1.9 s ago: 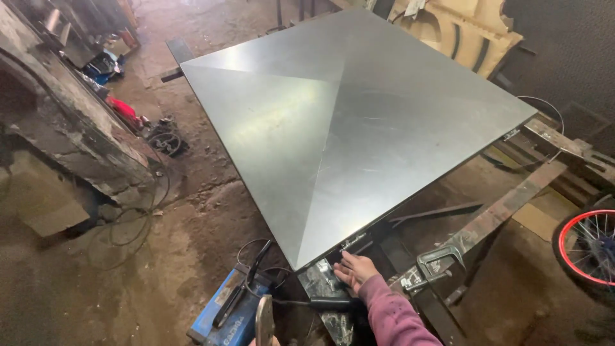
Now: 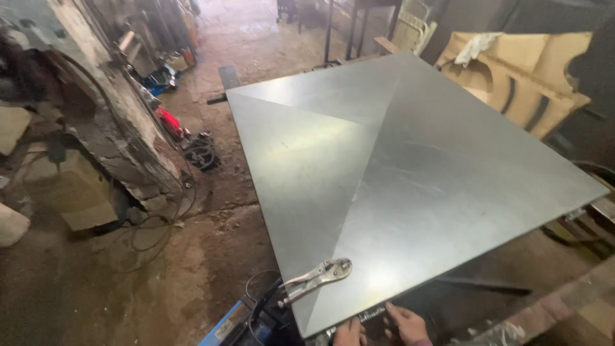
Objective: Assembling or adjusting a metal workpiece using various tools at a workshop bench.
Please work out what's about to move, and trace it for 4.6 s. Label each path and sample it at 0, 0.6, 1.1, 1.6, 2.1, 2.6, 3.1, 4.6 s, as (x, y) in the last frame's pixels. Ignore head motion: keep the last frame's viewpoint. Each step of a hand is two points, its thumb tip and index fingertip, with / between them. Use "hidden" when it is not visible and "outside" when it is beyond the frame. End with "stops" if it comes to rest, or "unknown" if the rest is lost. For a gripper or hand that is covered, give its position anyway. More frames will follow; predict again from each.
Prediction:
right hand: (388, 301)/(387, 309) (382, 311)/(376, 314) (377, 313)/(379, 316) (382, 312)/(380, 311) (381, 315)/(378, 314) (381, 310)/(379, 312) (388, 310)/(383, 311) (387, 314)/(385, 312)

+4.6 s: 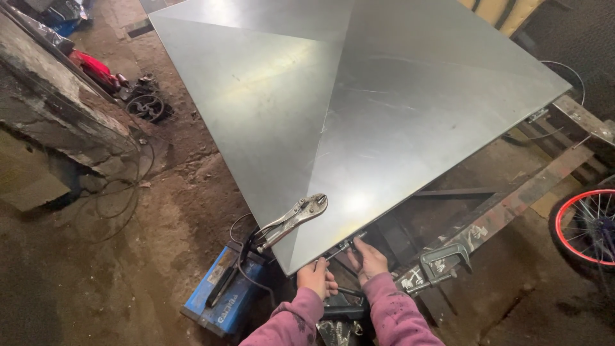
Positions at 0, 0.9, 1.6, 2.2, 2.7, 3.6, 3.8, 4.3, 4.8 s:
long steel bolt: (333, 255) (333, 257) (335, 265) (336, 265) (337, 266) (334, 264) (332, 266) stops

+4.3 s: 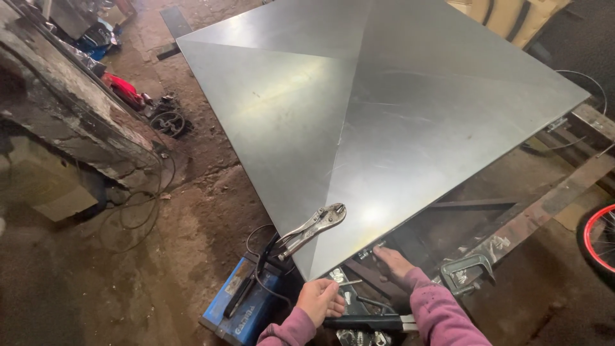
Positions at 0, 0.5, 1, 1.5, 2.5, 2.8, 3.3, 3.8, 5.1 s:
long steel bolt: (350, 283) (352, 284) (352, 282) (354, 281) (353, 280) (354, 287) (353, 284) hidden (366, 252)
left hand: (335, 283)/(340, 287) (336, 282)/(341, 287) (336, 281)/(341, 286) (337, 282)/(340, 286) (339, 278)/(343, 281) (339, 283)/(343, 288) (340, 283)/(343, 289) (358, 267)/(354, 267) (361, 254)/(351, 254)
right hand: (376, 246)/(376, 259) (380, 250)/(375, 256) (381, 254)/(378, 261) (386, 253)/(381, 258) (378, 260)/(370, 263) (378, 263)/(373, 267) (376, 264)/(372, 265) (371, 270)/(373, 264) (370, 271)/(379, 276)

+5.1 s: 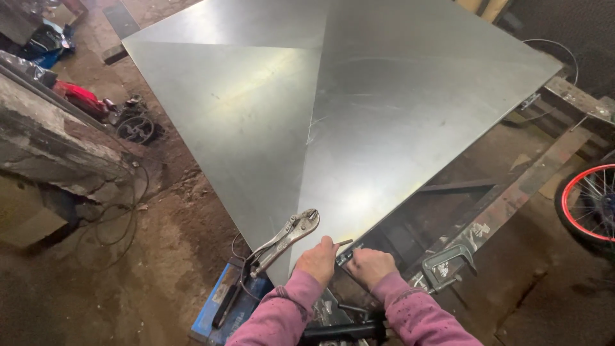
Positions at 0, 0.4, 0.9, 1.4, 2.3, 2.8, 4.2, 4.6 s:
long steel bolt: (342, 243) (341, 243) (347, 241) hidden hidden (332, 260) (328, 271) (324, 269)
left hand: (338, 246)/(328, 247) (336, 245)/(326, 246) (343, 245)/(332, 247) (339, 253)/(335, 252) (335, 248)/(335, 243) (330, 255)/(329, 250) (323, 275)/(322, 270) (322, 274)/(321, 266)
right hand: (350, 261)/(360, 263) (354, 253)/(357, 257) (360, 244)/(357, 248) (354, 252)/(353, 256) (349, 255)/(355, 252) (354, 254)/(361, 251) stops

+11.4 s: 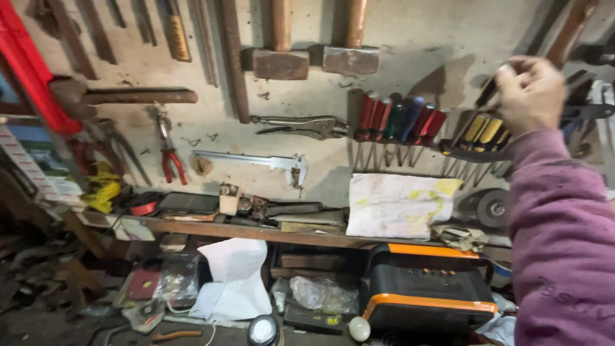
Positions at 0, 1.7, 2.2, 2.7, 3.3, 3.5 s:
right hand: (504, 72)/(508, 67) outside unknown

